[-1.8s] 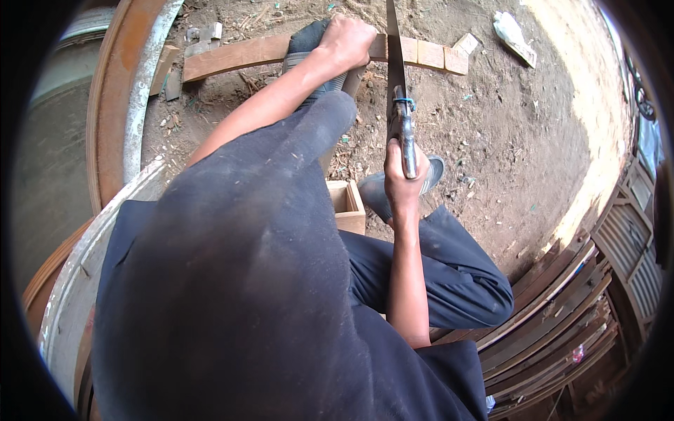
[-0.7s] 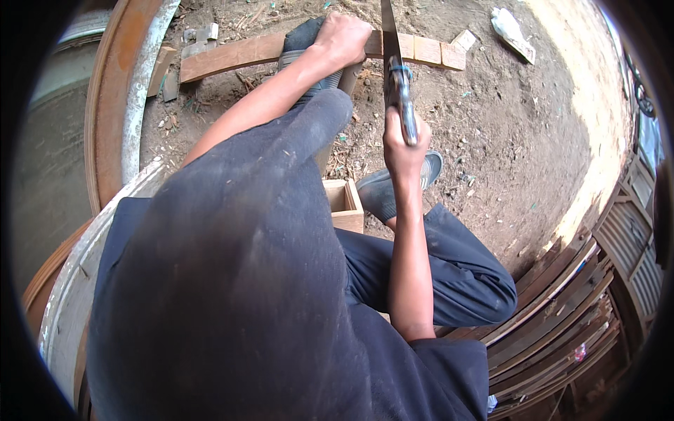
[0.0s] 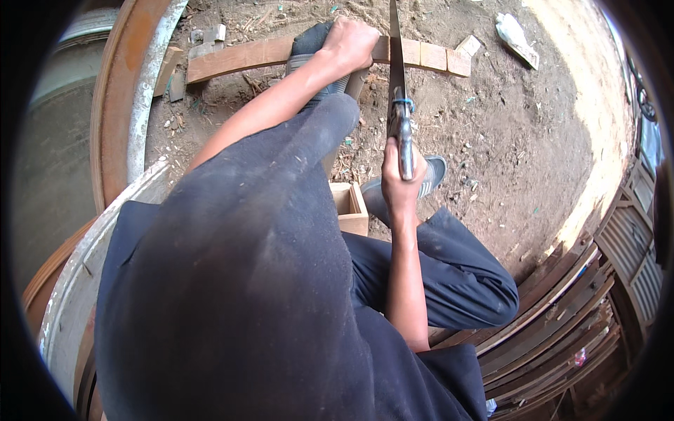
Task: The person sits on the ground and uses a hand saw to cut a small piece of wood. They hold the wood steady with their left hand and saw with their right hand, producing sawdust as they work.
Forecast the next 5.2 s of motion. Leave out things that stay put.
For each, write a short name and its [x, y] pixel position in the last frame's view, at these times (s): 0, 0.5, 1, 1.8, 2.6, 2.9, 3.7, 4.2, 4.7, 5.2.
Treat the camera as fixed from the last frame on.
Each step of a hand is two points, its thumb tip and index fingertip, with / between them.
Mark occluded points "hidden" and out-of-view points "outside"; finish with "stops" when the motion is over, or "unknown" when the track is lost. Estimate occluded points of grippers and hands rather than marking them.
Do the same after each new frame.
hand saw: [398, 86] [404, 97] [397, 99] [401, 90] [402, 86] [404, 99] [420, 118] [414, 124] [415, 122] [410, 83]
right hand: [390, 141]/[387, 150] [395, 151]/[391, 160] [391, 154]/[388, 161] [395, 141]/[393, 155] [398, 140]/[395, 149] [401, 157]/[397, 167] [415, 186]/[414, 203] [414, 194]/[412, 208] [409, 182]/[408, 196] [407, 144]/[405, 161]

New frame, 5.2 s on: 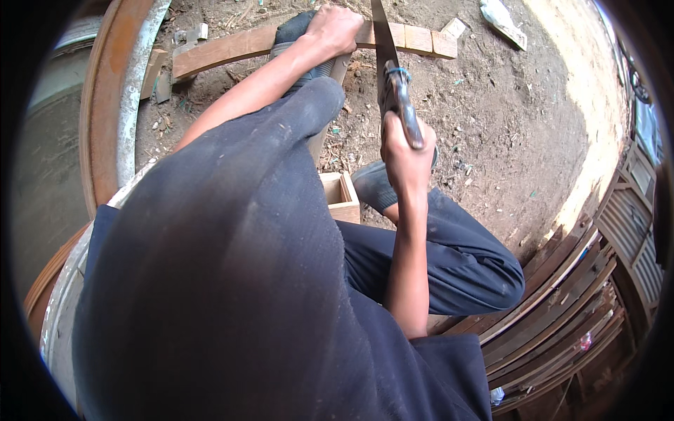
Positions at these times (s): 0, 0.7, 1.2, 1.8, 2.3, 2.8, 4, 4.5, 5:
hand saw: [390, 63] [395, 96] [400, 98] [395, 100] [396, 99] [381, 73] [384, 72] [386, 57] [391, 33]
left hand: [342, 35]/[340, 29] [343, 35]/[343, 30] [344, 35]/[344, 29] [348, 33]/[344, 19] [353, 39]/[352, 19] [345, 43]/[343, 21] [345, 42]/[351, 20] stops
right hand: [392, 124]/[390, 142] [398, 152]/[393, 168] [409, 165]/[411, 185] [399, 165]/[397, 175] [396, 153]/[392, 165] [377, 126]/[375, 139] [383, 122]/[378, 131] [384, 105]/[380, 119] [388, 78]/[383, 90]

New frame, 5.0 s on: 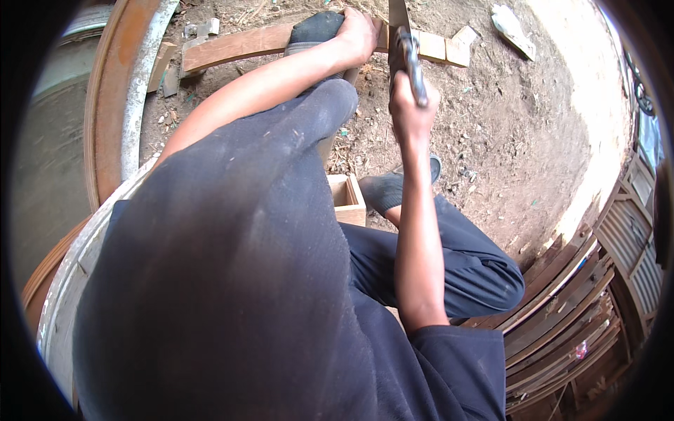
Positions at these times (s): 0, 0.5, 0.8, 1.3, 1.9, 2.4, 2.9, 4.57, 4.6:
hand saw: [403, 38] [401, 32] [398, 68] [401, 55] [400, 43] [394, 66] [393, 88] [401, 49] [393, 74]
left hand: [362, 42]/[366, 22] [360, 39]/[361, 19] [358, 42]/[357, 21] [358, 41]/[356, 20] [360, 43]/[364, 22] [356, 42]/[362, 21] [360, 42]/[364, 22] [360, 48]/[358, 24] [356, 48]/[353, 24]
right hand: [399, 82]/[394, 95] [395, 77]/[391, 93] [391, 113]/[386, 127] [392, 99]/[388, 114] [394, 94]/[390, 109] [387, 121]/[385, 131] [389, 139]/[386, 147] [394, 99]/[390, 113] [388, 115]/[385, 129]

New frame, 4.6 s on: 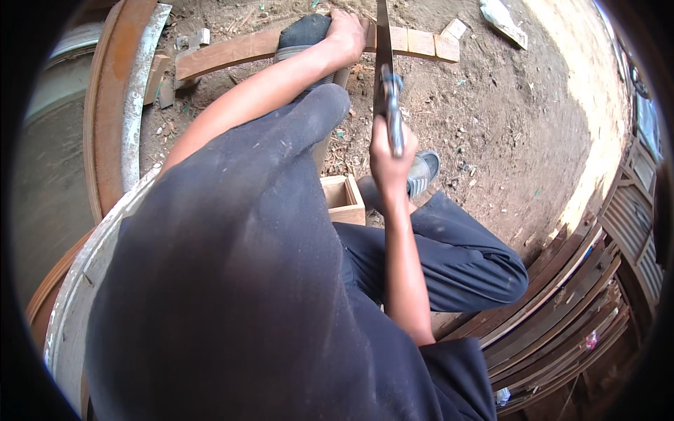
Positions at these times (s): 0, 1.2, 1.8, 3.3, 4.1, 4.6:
hand saw: [385, 68] [391, 23] [397, 22] [391, 47] stops
long wooden plank with saw cuts: [272, 44] [275, 33] [278, 40] [289, 36] stops
right hand: [383, 110]/[380, 124] [378, 60]/[375, 72] [388, 73]/[385, 84] [384, 109]/[383, 120] [383, 100]/[382, 115] [379, 100]/[376, 110]

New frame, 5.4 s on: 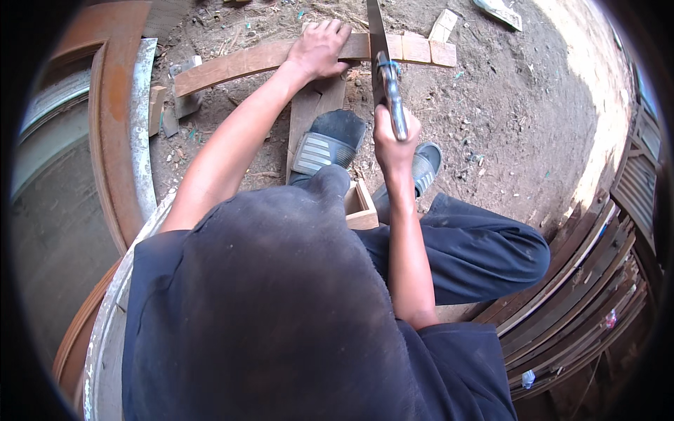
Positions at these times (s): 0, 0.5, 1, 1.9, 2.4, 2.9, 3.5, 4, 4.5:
hand saw: [382, 58] [382, 52] [379, 58] [379, 66] [380, 84] [385, 95] [377, 44] [377, 36] [375, 44]
right hand: [380, 113]/[381, 127] [378, 109]/[379, 124] [375, 117]/[377, 129] [376, 126]/[375, 138] [377, 141]/[375, 150] [384, 151]/[381, 161] [378, 101]/[377, 114] [378, 95]/[378, 108] [377, 106]/[377, 119]

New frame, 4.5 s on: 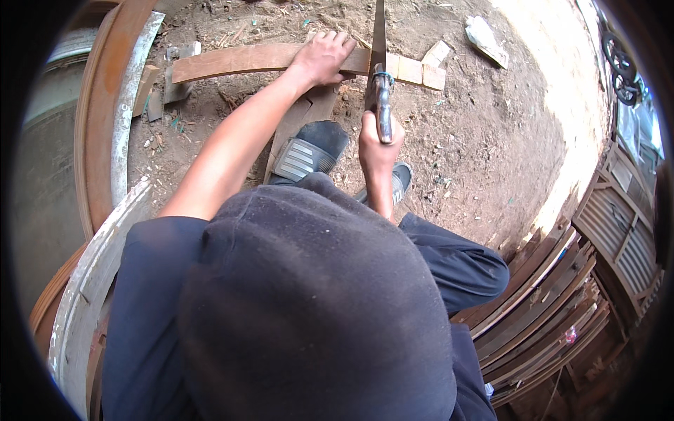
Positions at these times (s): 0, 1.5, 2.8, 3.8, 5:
hand saw: [379, 66] [385, 74] [384, 71] [382, 86] [385, 77]
right hand: [368, 124]/[365, 136] [373, 127]/[371, 139] [376, 125]/[374, 137] [373, 143]/[370, 152] [370, 131]/[367, 142]

